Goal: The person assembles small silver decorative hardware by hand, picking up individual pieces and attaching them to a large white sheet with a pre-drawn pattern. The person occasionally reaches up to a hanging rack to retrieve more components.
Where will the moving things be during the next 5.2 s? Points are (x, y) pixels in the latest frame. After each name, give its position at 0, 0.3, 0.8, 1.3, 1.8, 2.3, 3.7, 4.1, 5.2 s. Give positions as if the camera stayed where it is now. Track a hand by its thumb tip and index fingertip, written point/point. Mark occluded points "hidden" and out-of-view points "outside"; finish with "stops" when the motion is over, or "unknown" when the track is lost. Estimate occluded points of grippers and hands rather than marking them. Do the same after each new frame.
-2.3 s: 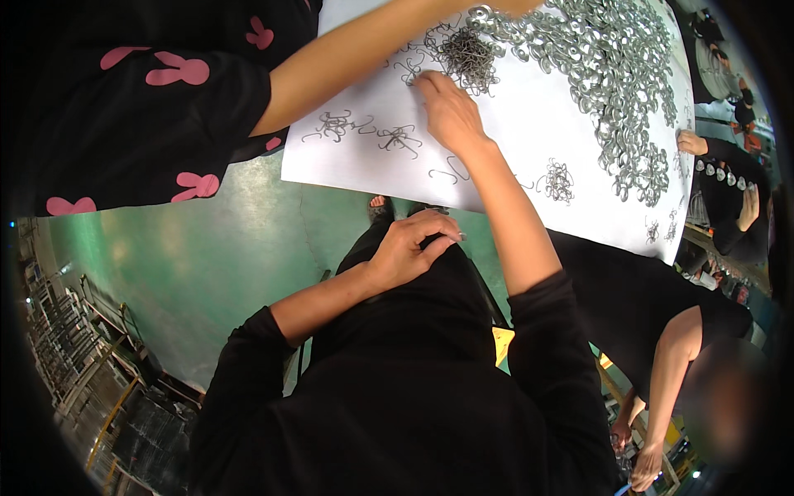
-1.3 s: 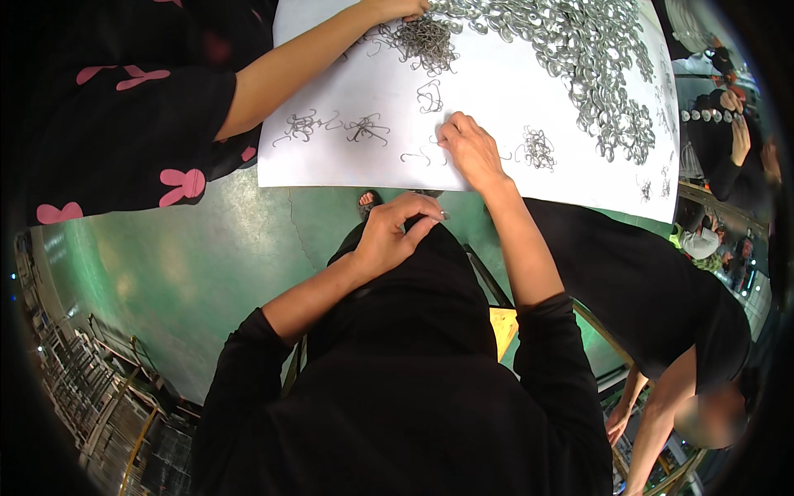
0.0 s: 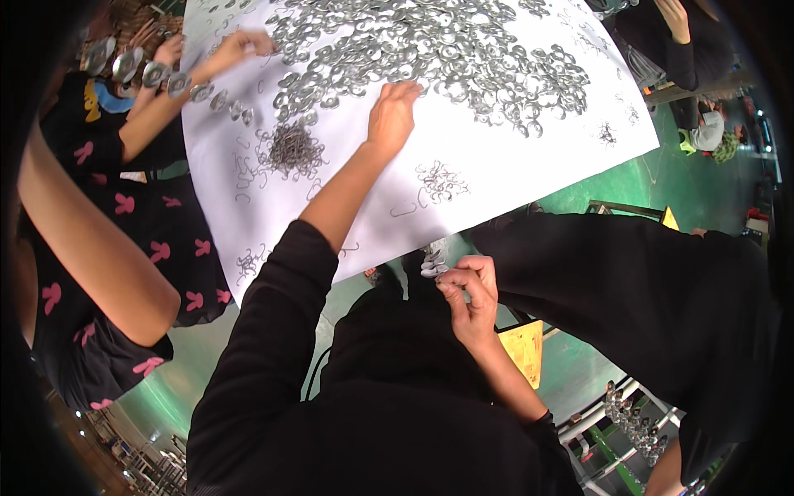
chain of silver discs and hooks: (433, 260) (437, 261) (414, 278) (376, 295) (359, 293) (351, 299) (435, 263) (449, 252) (382, 286)
silver metal disc: (416, 87) (413, 88) (412, 270) (378, 301) (371, 305) (368, 311) (437, 271) (446, 263) hidden
silver metal disc: hidden hidden hidden hidden hidden hidden hidden (415, 83) (376, 289)
small wire hook: (439, 278) (439, 278) (417, 282) hidden hidden hidden hidden hidden hidden
small wire hook: hidden hidden hidden hidden (336, 184) (324, 187) (446, 274) (451, 268) (383, 292)
left hand: (409, 103)/(418, 93) (414, 100)/(415, 94) (400, 275)/(401, 262) (372, 309)/(372, 300) (369, 313)/(366, 305) (368, 320)/(364, 310) (412, 163)/(414, 153) (419, 93)/(415, 91) (370, 296)/(378, 283)
right hand: (439, 282)/(443, 278) (443, 280)/(445, 276) (418, 287)/(420, 283) (405, 290)/(407, 283) (336, 178)/(343, 175) (333, 189)/(333, 188) (445, 277)/(451, 276) (449, 273)/(455, 268) (385, 298)/(389, 293)

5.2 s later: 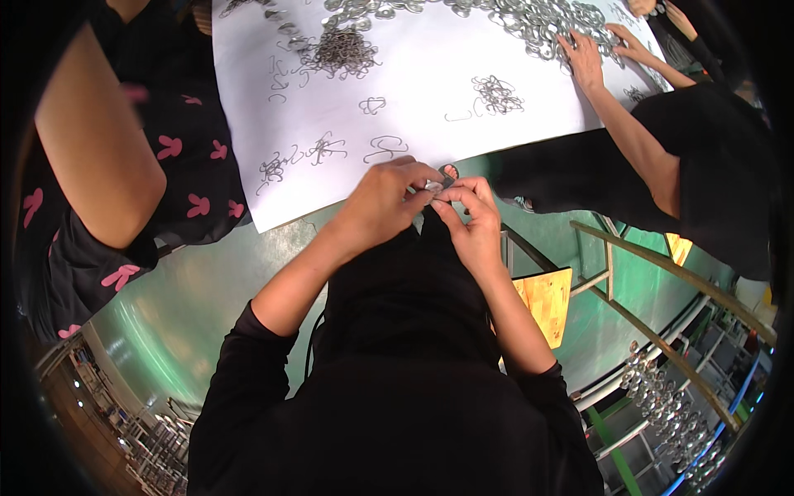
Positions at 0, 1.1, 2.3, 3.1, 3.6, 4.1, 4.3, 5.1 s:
chain of silver discs and hooks: (439, 186) (414, 196) (485, 173) (521, 172) (477, 192) (462, 196) (441, 209) (410, 219)
silver metal disc: (434, 186) (413, 198) (489, 186) hidden hidden hidden hidden hidden
silver metal disc: hidden hidden (440, 48) (501, 135) (473, 182) (455, 195) (440, 212) (421, 228)
small wire hook: hidden (412, 110) (498, 186) (514, 173) (483, 195) hidden hidden hidden
left hand: (426, 195)/(437, 179) (407, 210)/(416, 188) (449, 50)/(447, 42) (501, 123)/(496, 130) (472, 175)/(465, 181) (445, 209)/(447, 195) (432, 219)/(435, 205) (416, 236)/(421, 222)
right hand: (439, 202)/(445, 197) (423, 113)/(424, 109) (500, 191)/(503, 189) (507, 182)/(510, 182) (484, 199)/(489, 198) (461, 214)/(467, 211) (469, 202)/(471, 194) (352, 145)/(354, 142)

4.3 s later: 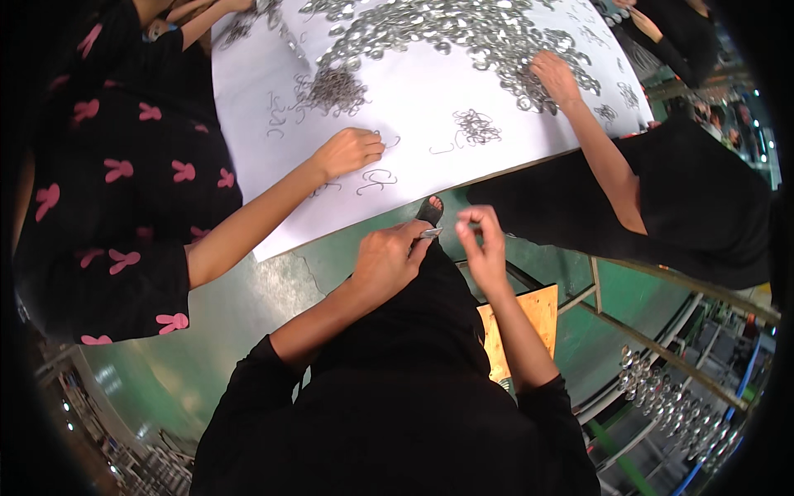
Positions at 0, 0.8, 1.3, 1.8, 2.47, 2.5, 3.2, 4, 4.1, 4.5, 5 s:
chain of silver discs and hooks: (431, 231) (402, 241) (397, 235) (389, 223) (379, 228) (379, 229) (382, 239) (389, 225) (391, 222) (410, 215) (432, 211)
tangled clump of wire hooks: (335, 89) (335, 89) (332, 89) (351, 92) (380, 74) (376, 74) (369, 84) stops
silver metal disc: (429, 233) (413, 249) (426, 246) (426, 234) (422, 236) (421, 236) (418, 249) (425, 236) (427, 232) (421, 226) (430, 211)
small wire hook: hidden hidden hidden hidden (386, 137) (386, 137) (386, 137) (386, 137) (386, 137) (382, 133) (452, 194)
left hand: (423, 240)/(425, 228) (408, 256)/(413, 243) (420, 256)/(423, 242) (421, 245)/(422, 231) (418, 249)/(418, 237) (418, 250)/(418, 238) (414, 258)/(416, 246) (420, 246)/(423, 232) (421, 243)/(424, 230) (417, 235)/(420, 224) (423, 220)/(431, 207)
right hand: (455, 223)/(457, 216) (346, 176)/(348, 174) (341, 100)/(336, 72) (364, 89)/(357, 71) (393, 85)/(385, 66) (392, 87)/(382, 66) (348, 181)/(346, 180) (404, 149)/(403, 147) (448, 130)/(449, 127) (386, 137)/(390, 131) (456, 192)/(453, 192)

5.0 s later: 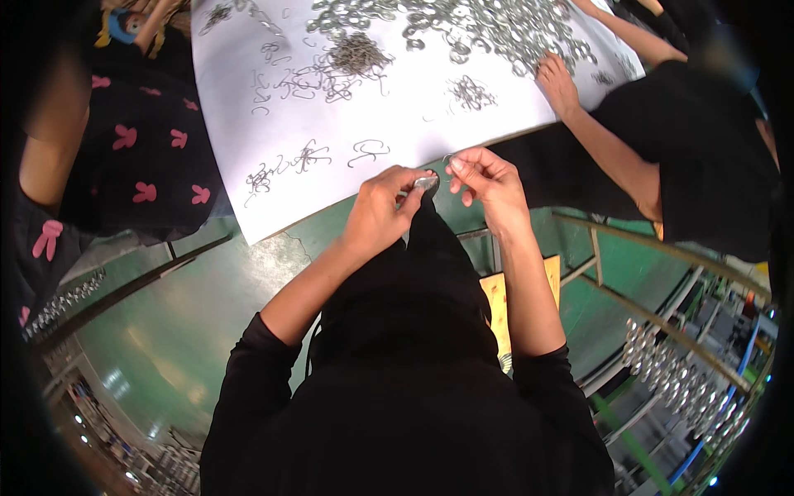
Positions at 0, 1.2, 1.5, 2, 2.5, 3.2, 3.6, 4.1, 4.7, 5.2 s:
chain of silver discs and hooks: (427, 182) (512, 154) (504, 159) (472, 188) (459, 196) (412, 189) (419, 187) (434, 195) (460, 182) (487, 158)
silver metal disc: (424, 182) (514, 165) hidden hidden hidden hidden hidden hidden hidden hidden
silver metal disc: hidden (443, 51) (476, 94) (467, 180) (459, 192) (432, 201) (424, 199) (435, 194) (456, 183) (490, 171)
small wire hook: (448, 162) (533, 164) (519, 164) (486, 190) hidden hidden hidden hidden hidden hidden
small wire hook: hidden hidden hidden hidden hidden (345, 108) (351, 109) (452, 189) (468, 176) (497, 164)
left hand: (417, 192)/(425, 178) (449, 62)/(447, 56) (478, 99)/(476, 95) (461, 186)/(463, 177) (451, 203)/(452, 188) (428, 211)/(427, 201) (418, 215)/(417, 205) (424, 205)/(423, 195) (448, 194)/(447, 182) (480, 183)/(485, 171)
right hand: (451, 161)/(449, 161) (521, 174)/(525, 173) (508, 171)/(513, 169) (476, 191)/(481, 190) (464, 206)/(470, 203) (343, 113)/(355, 108) (356, 112)/(359, 110) (453, 186)/(453, 186) (468, 180)/(468, 181) (497, 168)/(499, 170)

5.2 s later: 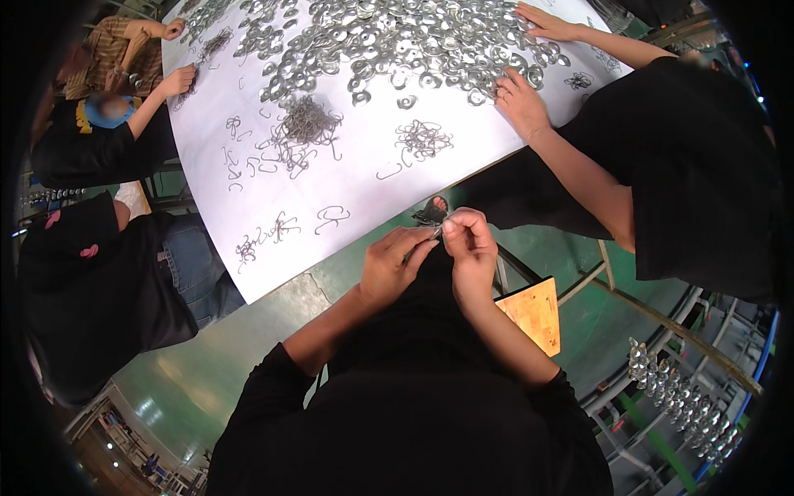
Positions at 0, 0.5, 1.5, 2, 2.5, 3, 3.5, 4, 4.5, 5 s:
chain of silver discs and hooks: (433, 217) (441, 216) (380, 242) (356, 251) (357, 249) (371, 250) (396, 243) (423, 213) (428, 211) (397, 232)
silver metal disc: (406, 100) (407, 97) (364, 245) (356, 258) (348, 256) (361, 255) (392, 244) (423, 223) (426, 215) hidden
silver metal disc: hidden hidden hidden hidden hidden hidden hidden (352, 76) (372, 117) (398, 218)
small wire hook: (444, 222) (448, 232) (379, 249) hidden hidden hidden hidden hidden hidden hidden
small wire hook: (335, 150) hidden hidden (328, 154) (323, 173) (355, 256) (386, 243) (429, 217) (436, 213) (389, 247)
left hand: (429, 244)/(431, 232) (401, 105)/(407, 95) (365, 251)/(377, 233) (362, 268)/(363, 244) (355, 267)/(354, 248) (367, 261)/(365, 243) (401, 252)/(397, 227) (360, 90)/(350, 79) (374, 115)/(373, 117) (389, 226)/(391, 217)
right hand: (444, 226)/(447, 228) (451, 233)/(452, 232) (384, 251)/(389, 245) (349, 150)/(358, 147) (351, 165)/(352, 169) (378, 248)/(380, 247) (409, 239)/(416, 239) (438, 229)/(440, 224) (437, 222)/(440, 220) (402, 237)/(405, 233)

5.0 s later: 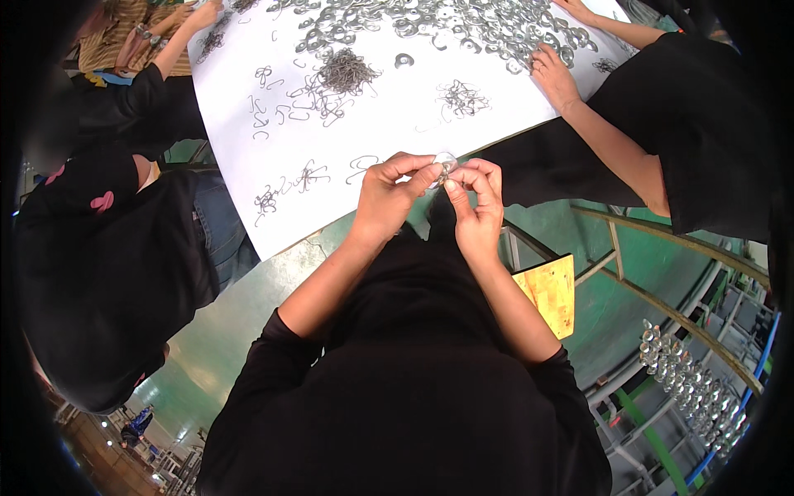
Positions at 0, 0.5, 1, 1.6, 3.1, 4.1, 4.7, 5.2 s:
chain of silver discs and hooks: (442, 177) (411, 196) (406, 207) (499, 208) (682, 413) (691, 423) (681, 405) (671, 397)
silver metal disc: (444, 162) (412, 182) (402, 191) (501, 205) (703, 447) hidden hidden hidden
small wire hook: (437, 124) (437, 124) (427, 131) (535, 209) hidden hidden hidden hidden
left hand: (435, 169)/(436, 162) (401, 192)/(404, 179) (388, 201)/(390, 188) (486, 213)/(488, 202) (644, 210)/(648, 216) (637, 213)/(636, 217) stops
right hand: (446, 183)/(450, 180) (456, 135)/(455, 128) (430, 133)/(429, 129) (522, 213)/(522, 212) unknown

